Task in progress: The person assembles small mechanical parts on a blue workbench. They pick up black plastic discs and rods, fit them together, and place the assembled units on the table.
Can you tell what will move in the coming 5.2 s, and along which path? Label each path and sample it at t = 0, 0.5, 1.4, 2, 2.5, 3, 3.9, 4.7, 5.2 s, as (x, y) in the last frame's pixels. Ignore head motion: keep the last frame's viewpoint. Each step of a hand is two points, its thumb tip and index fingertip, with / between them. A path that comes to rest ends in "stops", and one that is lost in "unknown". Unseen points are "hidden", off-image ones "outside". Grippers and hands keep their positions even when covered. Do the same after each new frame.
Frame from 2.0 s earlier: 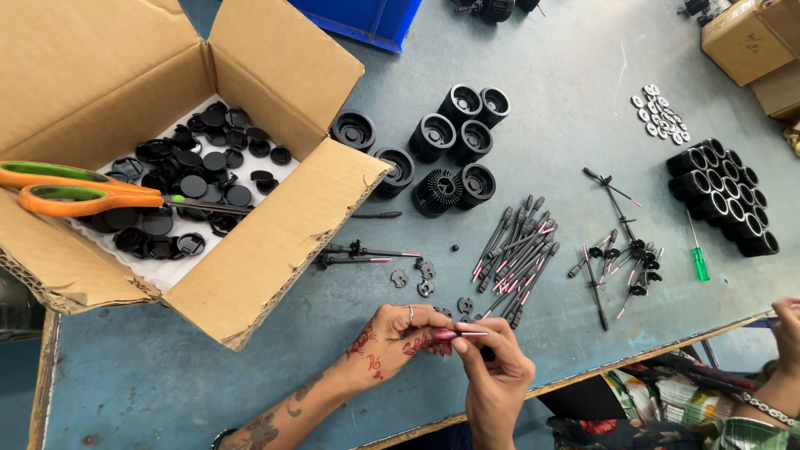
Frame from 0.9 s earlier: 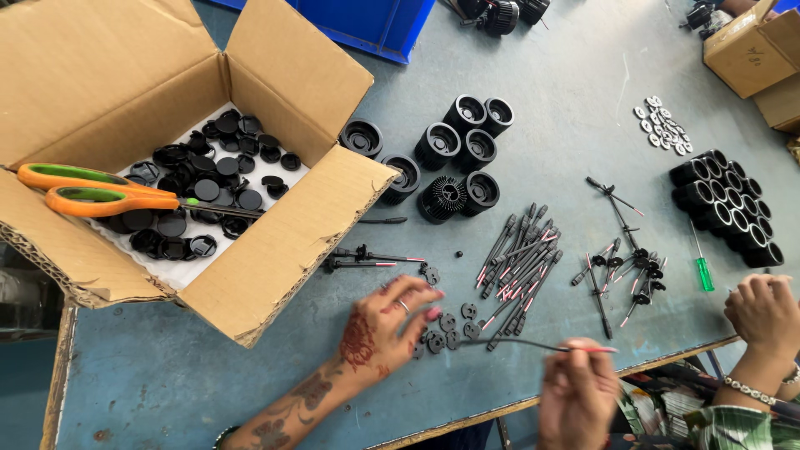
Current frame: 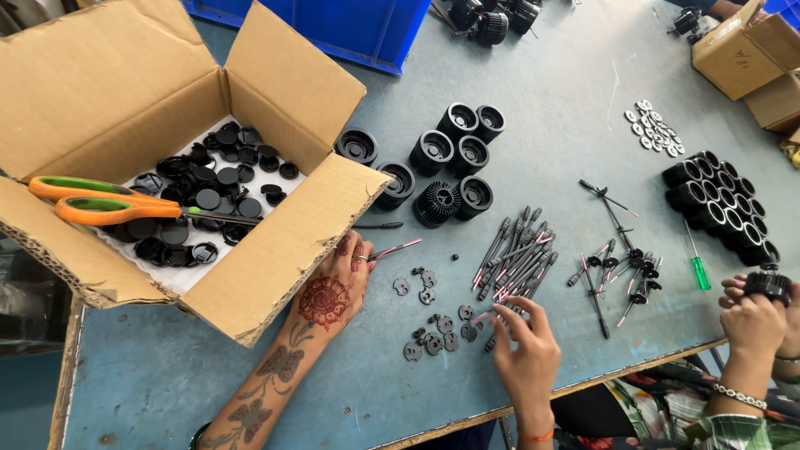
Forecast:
black cable with pink wire tips: (502, 312) (522, 302) (503, 310) (506, 279) (473, 253) stops
black cable with fitted disc: (375, 255) (416, 290) (569, 220) stops
black cable with fitted disc: (356, 261) (416, 293) (578, 248) stops
black cable with pink wire tips: hidden hidden hidden hidden hidden hidden (502, 327) (508, 338) (401, 322)
left hand: (366, 267)/(364, 256) (411, 300)/(409, 284) (409, 291)/(404, 260) (404, 297)/(402, 268) (401, 298)/(399, 272) (397, 296)/(397, 275) (398, 299)/(397, 280) (419, 308)/(417, 302) (398, 302)/(408, 294)
right hand: (499, 318)/(498, 302) (436, 292)/(424, 269) (534, 311)/(533, 296) (524, 280)/(519, 272) (462, 257)/(459, 246) (434, 308)/(428, 297) (509, 329)/(518, 335) (507, 368)/(506, 376) (403, 369)/(409, 373)

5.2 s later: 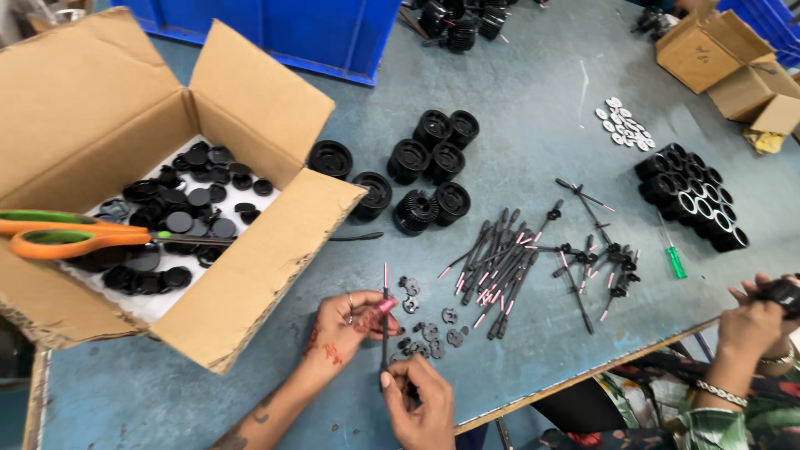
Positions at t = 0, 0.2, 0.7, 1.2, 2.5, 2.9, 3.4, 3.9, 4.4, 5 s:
black cable with pink wire tips: (385, 328) (347, 304) (370, 314) (378, 319) (394, 359) stops
left hand: (381, 307)/(391, 299) (354, 286)/(368, 282) (386, 304)/(390, 300) (386, 317)/(394, 314) (407, 351)/(413, 352) (410, 350)/(414, 351) (412, 355)/(412, 351) (416, 360)/(408, 357) (415, 355)/(409, 364) (411, 352)/(412, 355)
right hand: (390, 375)/(396, 378) (437, 352)/(433, 331) (450, 337)/(455, 309) (415, 361)/(431, 341) (438, 359)/(439, 345) (442, 356)/(441, 344) (437, 357)/(439, 329) (431, 357)/(436, 337) stops

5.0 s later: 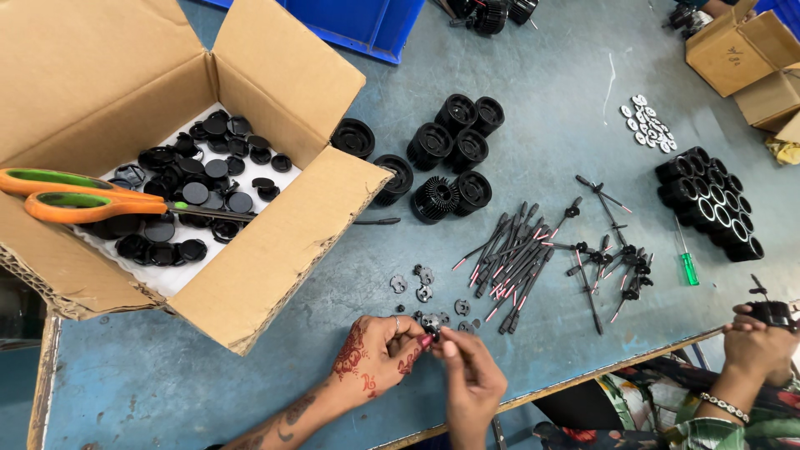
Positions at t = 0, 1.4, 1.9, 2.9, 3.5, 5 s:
black cable with pink wire tips: (406, 351) (424, 355) (425, 363) (425, 364) (425, 350) (419, 340)
black notched plastic disc: (435, 337) (440, 352) (443, 363) (436, 364) (440, 348) (422, 338)
left hand: (423, 343)/(423, 346) (428, 355)/(430, 363) (432, 360)/(433, 372) (426, 364)/(426, 378) (428, 349)/(429, 358) (442, 352)/(436, 324)
right hand: (445, 345)/(447, 331) (445, 366)/(450, 336) (439, 378)/(441, 350) (436, 373)/(436, 351) (442, 361)/(443, 336) (439, 338)/(436, 329)

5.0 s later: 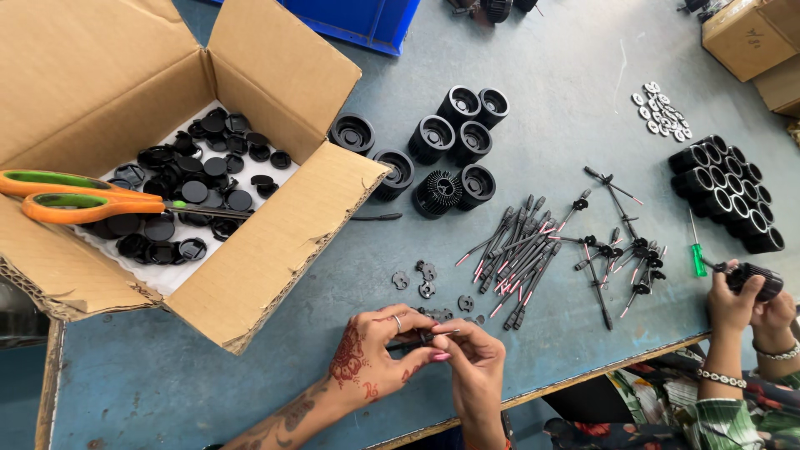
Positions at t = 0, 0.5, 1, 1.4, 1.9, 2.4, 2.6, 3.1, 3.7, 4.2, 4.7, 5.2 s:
black cable with pink wire tips: (419, 341) (441, 334) (393, 306) (390, 308) (394, 332) (402, 348) (402, 348) (403, 352) (414, 352) (412, 348) (418, 348) (411, 344)
black notched plastic disc: (421, 339) (407, 343) (373, 318) (374, 320) (382, 334) (391, 347) (394, 352) (395, 354) hidden hidden hidden (401, 348)
small black grommet: hidden hidden hidden (418, 335) (435, 333) (442, 341) (442, 340) (438, 344) (431, 349) (433, 345) stops
left hand: (440, 353)/(434, 325) (427, 350)/(428, 332) (405, 303)/(411, 300) (405, 307)/(406, 299) (415, 329)/(418, 323) (422, 346)/(424, 346) (424, 345)/(424, 343) (426, 350)/(428, 348) (415, 348)/(432, 309) (418, 352)/(421, 348) (420, 349)/(425, 346) (431, 348)/(429, 337)
right hand: (439, 339)/(436, 330) (486, 321)/(476, 313) (439, 328)/(439, 317) (423, 342)/(425, 332) (441, 342)/(446, 329) (449, 346)/(444, 331) (450, 344)/(443, 330) (443, 350)/(440, 335) (438, 354)/(437, 341) (440, 351)/(437, 339) (435, 349)/(432, 340) (446, 341)/(443, 333)

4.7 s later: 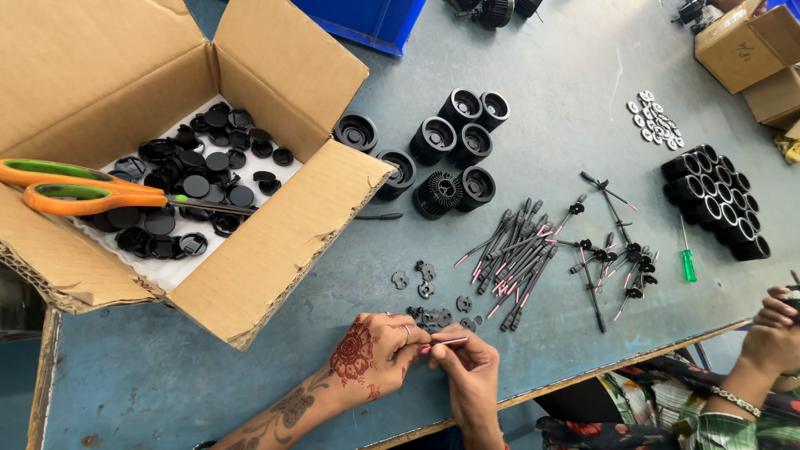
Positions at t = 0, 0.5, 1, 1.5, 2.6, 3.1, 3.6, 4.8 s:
black cable with pink wire tips: (420, 346) (414, 342) (418, 347) (431, 343) (599, 300) (600, 271) stops
black notched plastic disc: hidden (404, 346) (407, 345) (410, 342) (600, 287) (606, 254) stops
black cable with pink wire tips: hidden hidden hidden hidden (519, 308) (519, 308) (517, 309) (453, 331)
left hand: (421, 347)/(426, 344) (432, 347)/(430, 335) (429, 354)/(428, 343) (422, 353)/(422, 343) (423, 345)/(425, 312) (404, 310)/(406, 301) (404, 310)/(405, 301) (406, 309)/(411, 297)
right hand: (435, 348)/(432, 338) (446, 340)/(443, 332) (452, 342)/(451, 334) (476, 338)/(471, 331) (599, 336)/(601, 325) (527, 311)/(531, 317) (519, 310)/(513, 300) (464, 352)/(474, 326)

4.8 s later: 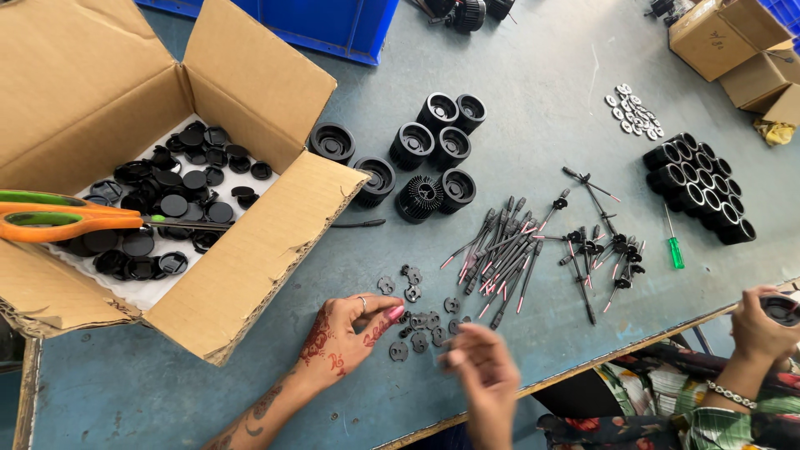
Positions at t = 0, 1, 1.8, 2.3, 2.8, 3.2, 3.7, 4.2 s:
black cable with pink wire tips: (444, 335) (379, 323) (381, 330) (384, 341) (389, 348) (392, 350) (397, 351) (402, 349)
black notched plastic disc: hidden (433, 320) (419, 323) (421, 333) (416, 334) (416, 341) stops
left hand: (393, 316)/(399, 304) (396, 318)/(399, 312) (395, 325)/(399, 319) (400, 336)/(404, 328) (404, 341)/(406, 343) (408, 342)/(411, 350) (396, 345)/(408, 332) (404, 345)/(402, 333)
right hand: (454, 355)/(463, 329) (447, 338)/(450, 322) (415, 331)/(416, 309) (431, 338)/(423, 315) (426, 340)/(416, 320) (421, 349)/(414, 325) (428, 346)/(424, 321) (428, 347)/(420, 339)

